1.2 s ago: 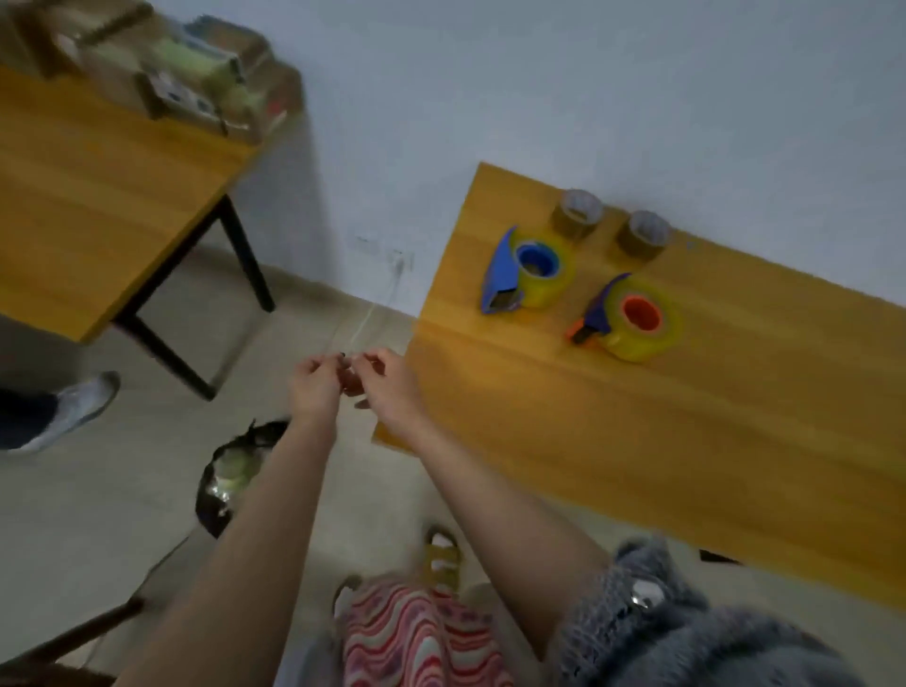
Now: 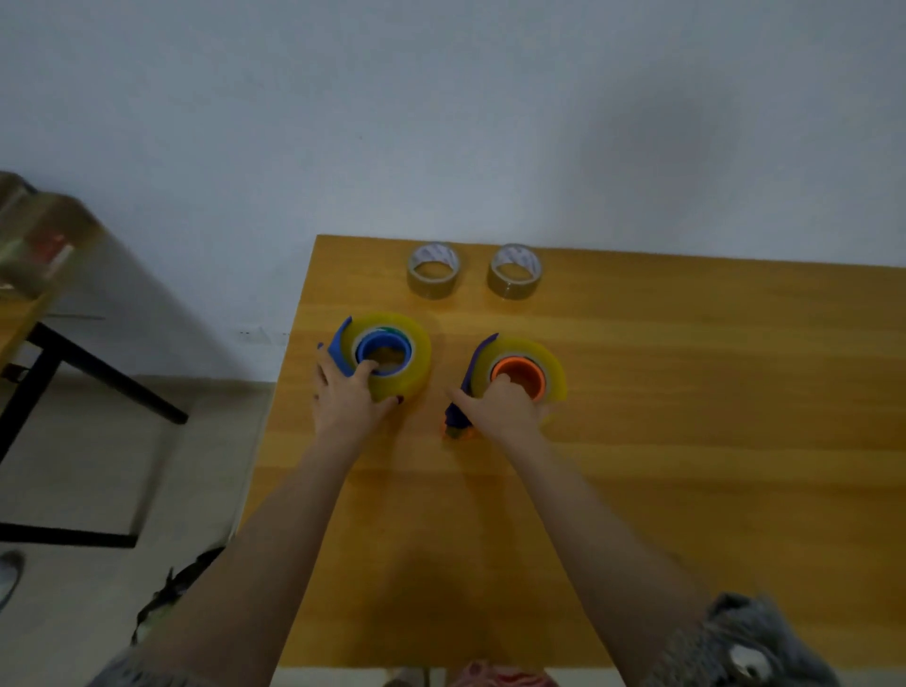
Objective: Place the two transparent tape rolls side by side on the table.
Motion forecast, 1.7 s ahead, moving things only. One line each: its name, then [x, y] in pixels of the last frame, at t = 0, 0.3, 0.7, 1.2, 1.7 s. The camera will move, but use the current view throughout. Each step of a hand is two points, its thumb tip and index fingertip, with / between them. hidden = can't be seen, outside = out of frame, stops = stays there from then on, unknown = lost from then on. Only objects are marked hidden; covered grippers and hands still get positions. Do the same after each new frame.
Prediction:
clear tape roll with blue dispenser: [382, 356] [388, 384] [403, 432] stops
clear tape roll with orange-core dispenser: [515, 380] [514, 403] [513, 454] [512, 464] [512, 464]
small brown tape roll: [433, 269] [433, 269] [433, 269] [433, 269] [435, 244]
small brown tape roll: [514, 271] [514, 271] [514, 271] [514, 271] [487, 247]
left hand: [396, 394]/[375, 364] [402, 425]/[379, 394] [431, 473]/[393, 439] [444, 319]/[434, 285] [433, 293]/[428, 276]
right hand: [450, 384]/[490, 398] [453, 418]/[491, 418] [444, 476]/[491, 503] [520, 287]/[524, 288] [484, 256]/[505, 238]

